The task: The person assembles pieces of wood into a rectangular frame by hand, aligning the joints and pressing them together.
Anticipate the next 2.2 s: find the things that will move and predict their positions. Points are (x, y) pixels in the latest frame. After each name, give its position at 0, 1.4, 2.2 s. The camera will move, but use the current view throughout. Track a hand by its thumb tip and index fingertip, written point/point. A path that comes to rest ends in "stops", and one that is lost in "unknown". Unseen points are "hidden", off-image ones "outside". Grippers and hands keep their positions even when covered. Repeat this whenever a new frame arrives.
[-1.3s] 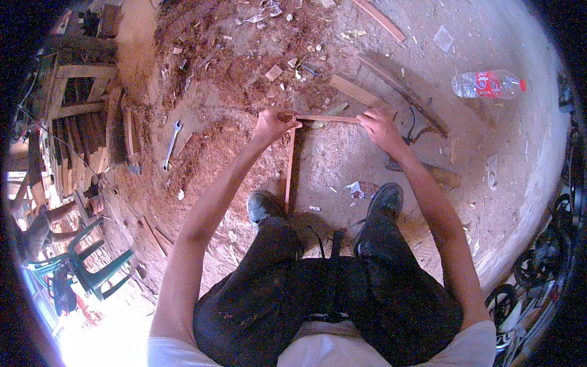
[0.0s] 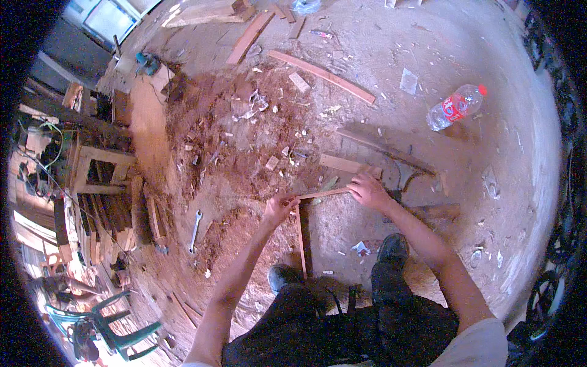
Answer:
left hand: (299, 201)/(297, 195) (296, 198)/(294, 197) (305, 138)/(303, 128)
right hand: (354, 192)/(352, 186) (351, 194)/(350, 184) (359, 172)/(357, 165)

